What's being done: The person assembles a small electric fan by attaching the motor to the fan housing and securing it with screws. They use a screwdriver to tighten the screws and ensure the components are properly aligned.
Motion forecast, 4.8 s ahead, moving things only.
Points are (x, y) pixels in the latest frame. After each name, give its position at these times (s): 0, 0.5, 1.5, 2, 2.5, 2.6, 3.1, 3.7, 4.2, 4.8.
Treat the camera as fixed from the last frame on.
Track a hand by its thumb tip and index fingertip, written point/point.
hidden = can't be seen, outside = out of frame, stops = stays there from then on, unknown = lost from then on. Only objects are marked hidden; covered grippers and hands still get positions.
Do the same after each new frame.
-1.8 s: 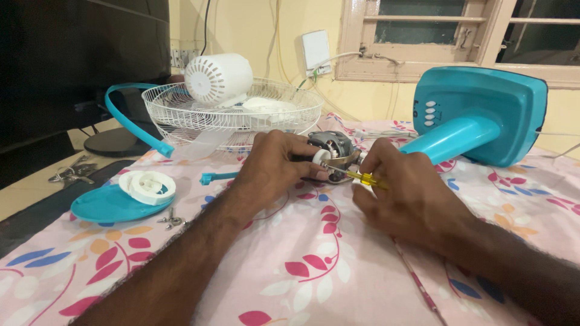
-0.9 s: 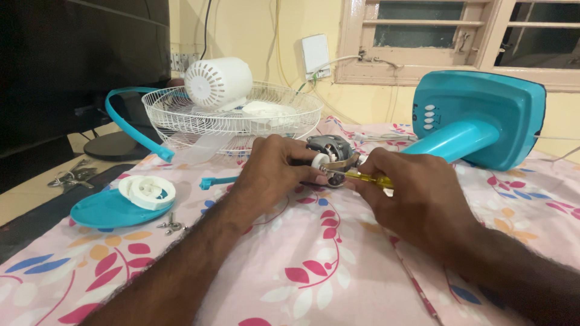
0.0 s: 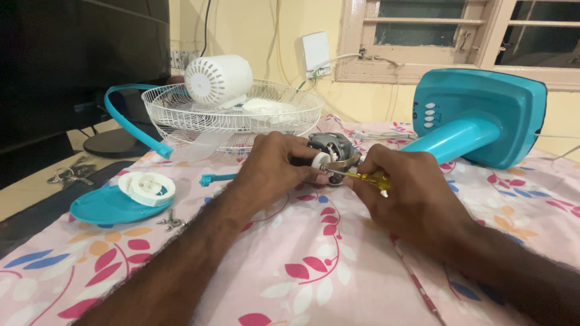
yellow-handled screwdriver: (366, 178) (338, 173) (339, 172) (362, 179) (344, 175) (342, 173) (339, 177) (356, 179) (341, 172) (363, 177)
left hand: (322, 181)/(327, 161) (324, 175)/(331, 164) (324, 175)/(328, 165) (325, 175)/(327, 158) (326, 175)/(330, 166) (327, 175)/(329, 166) (324, 179)/(330, 164) (322, 172)/(326, 160) stops
right hand: (351, 184)/(366, 178) (354, 181)/(362, 187) (350, 176)/(360, 186) (352, 183)/(358, 177) (348, 182)/(351, 177) (349, 179)/(354, 183) (347, 169)/(353, 201) (341, 182)/(356, 184) (348, 178)/(354, 181) (339, 173)/(342, 171)

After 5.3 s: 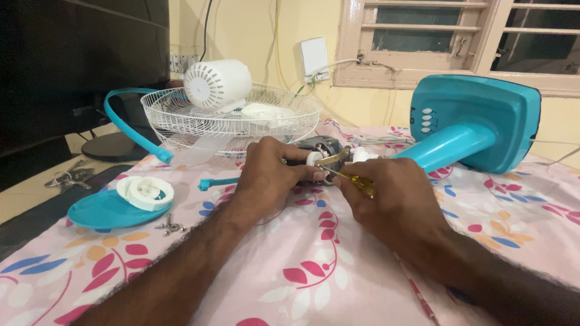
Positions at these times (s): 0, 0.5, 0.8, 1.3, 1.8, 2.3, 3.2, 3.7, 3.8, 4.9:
yellow-handled screwdriver: (355, 180) (355, 180) (329, 175) (330, 179) (348, 185) (354, 187) (386, 171) hidden hidden hidden
left hand: (320, 174)/(323, 162) (320, 177)/(326, 169) (321, 178)/(324, 168) (320, 181)/(325, 166) (320, 178)/(324, 164) (325, 174)/(326, 167) (340, 176)/(325, 175) (337, 177)/(320, 167) (335, 180)/(318, 172) (335, 181)/(318, 174)
right hand: (337, 181)/(341, 170) (338, 177)/(344, 181) (340, 171)/(349, 195) (341, 176)/(353, 207) (345, 174)/(350, 192) (345, 166)/(352, 194) (372, 163)/(377, 169) (390, 122)/(377, 120) (389, 114)/(376, 112) (388, 120)/(380, 117)

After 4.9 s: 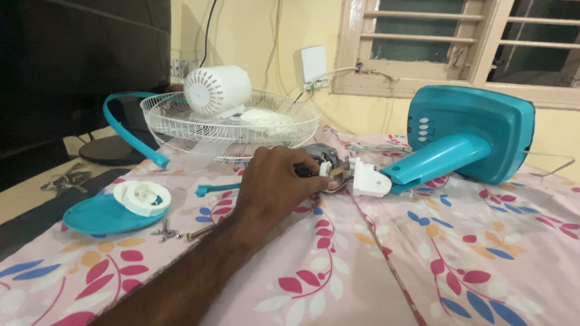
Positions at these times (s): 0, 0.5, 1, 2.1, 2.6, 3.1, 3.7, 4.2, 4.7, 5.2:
yellow-handled screwdriver: hidden (361, 179) (359, 180) (357, 180) (354, 177) (504, 157) (464, 178) (461, 178) (462, 175) (457, 176)
teal fan base with stand: (463, 140) (463, 140) (463, 140) (463, 140) (463, 140) (463, 140) (477, 134) (492, 131) (494, 128) (502, 120)
left hand: (332, 185)/(316, 178) (332, 177)/(319, 172) (336, 177)/(321, 174) (323, 184)/(324, 177) (330, 176)/(321, 170) (332, 183)/(294, 145) (317, 189)/(308, 144) (328, 174)/(318, 137) (329, 176)/(315, 148) (340, 184)/(325, 144)
right hand: (386, 124)/(378, 121) (367, 189)/(368, 186) (363, 185)/(366, 189) (365, 187)/(364, 177) (364, 182)/(370, 190) (438, 176)/(447, 161) (444, 149)/(449, 163) (446, 149)/(447, 159) (445, 143)/(446, 157) (441, 139)/(439, 149)

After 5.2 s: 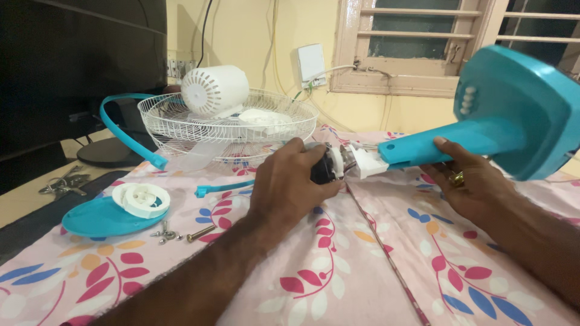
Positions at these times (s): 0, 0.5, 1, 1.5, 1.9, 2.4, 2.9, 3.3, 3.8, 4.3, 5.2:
yellow-handled screwdriver: (457, 178) (452, 180) (442, 181) (451, 185) (453, 187) (445, 183) (457, 183) (473, 187) (478, 198) (493, 200) (438, 158)
metal fan motor with white bracket: (326, 163) (325, 162) (325, 165) (321, 165) (316, 179) (316, 177) (317, 174) (320, 178) (308, 179) (306, 172) (284, 159)
teal fan base with stand: (500, 123) (497, 138) (487, 134) (478, 132) (465, 132) (450, 125) (450, 133) (480, 137) (503, 145) (515, 137) (475, 119)
left hand: (340, 187)/(325, 148) (339, 188)/(322, 149) (337, 189)/(322, 150) (346, 193)/(302, 149) (325, 150)/(303, 190) (327, 167)/(316, 182) (328, 172)/(339, 170) (331, 163)/(297, 178) (315, 156)/(319, 176) (321, 168)/(314, 171) (290, 150)/(289, 152)
right hand: (440, 141)/(439, 152) (438, 147)/(426, 160) (416, 180)/(410, 152) (428, 153)/(428, 157) (427, 157)/(426, 161) (424, 160)/(428, 167) (437, 150)/(440, 162) (456, 158)/(468, 174) (457, 160)/(487, 176) (481, 147)/(476, 178) (430, 122)/(417, 147)

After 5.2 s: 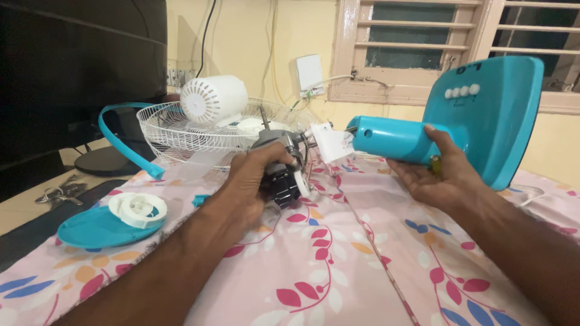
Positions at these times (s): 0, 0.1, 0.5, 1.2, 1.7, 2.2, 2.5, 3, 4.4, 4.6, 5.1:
yellow-handled screwdriver: (436, 165) (440, 162) (439, 168) (436, 163) (439, 161) (443, 149) hidden hidden (410, 192) (396, 144) hidden
metal fan motor with white bracket: (283, 167) (285, 169) (287, 167) (288, 170) (295, 172) (296, 175) (297, 178) (296, 176) (276, 179) stops
teal fan base with stand: (471, 127) (475, 122) (474, 127) (475, 116) (476, 107) (478, 93) (473, 111) (481, 102) (447, 130) stops
left hand: (289, 158)/(287, 160) (292, 160)/(289, 163) (299, 160)/(295, 165) (298, 157)/(295, 166) (304, 159)/(304, 169) (311, 166)/(309, 173) (310, 164)/(308, 171) (304, 156)/(305, 168) (290, 164)/(285, 171) (293, 166)/(286, 173) (294, 161)/(290, 173)
right hand: (427, 130)/(415, 155) (429, 128)/(417, 151) (424, 139)/(418, 156) (427, 131)/(421, 143) (430, 128)/(432, 143) (433, 119)/(436, 131) (426, 129)/(429, 144) (427, 119)/(437, 133) (404, 167)/(391, 185) (374, 145)/(375, 151) (348, 194)/(352, 159)

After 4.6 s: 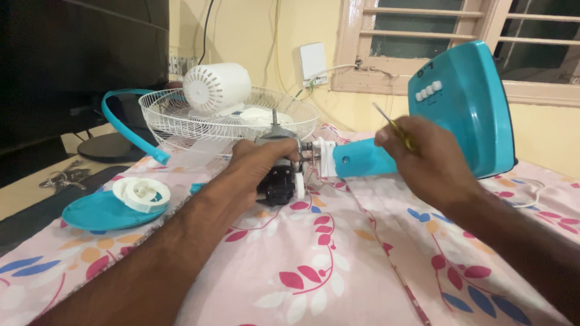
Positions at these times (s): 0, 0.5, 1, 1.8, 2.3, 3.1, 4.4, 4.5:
metal fan motor with white bracket: (279, 168) (281, 167) (290, 171) (307, 159) (291, 160) (282, 159) stops
teal fan base with stand: (455, 118) (451, 122) (466, 126) (474, 126) (480, 128) (501, 129) (493, 128) (496, 128)
left hand: (296, 155)/(289, 162) (297, 150)/(292, 161) (304, 150)/(301, 160) (328, 164)/(269, 126) (344, 175)/(338, 148) (331, 155)/(333, 135) (339, 159)/(335, 140) (338, 158)/(334, 142)
right hand: (378, 135)/(379, 141) (350, 184)/(355, 149) (358, 177)/(377, 157) (360, 188)/(372, 159) (361, 191)/(364, 153) (364, 179)/(381, 147) (365, 182)/(372, 158) (363, 183)/(366, 154)

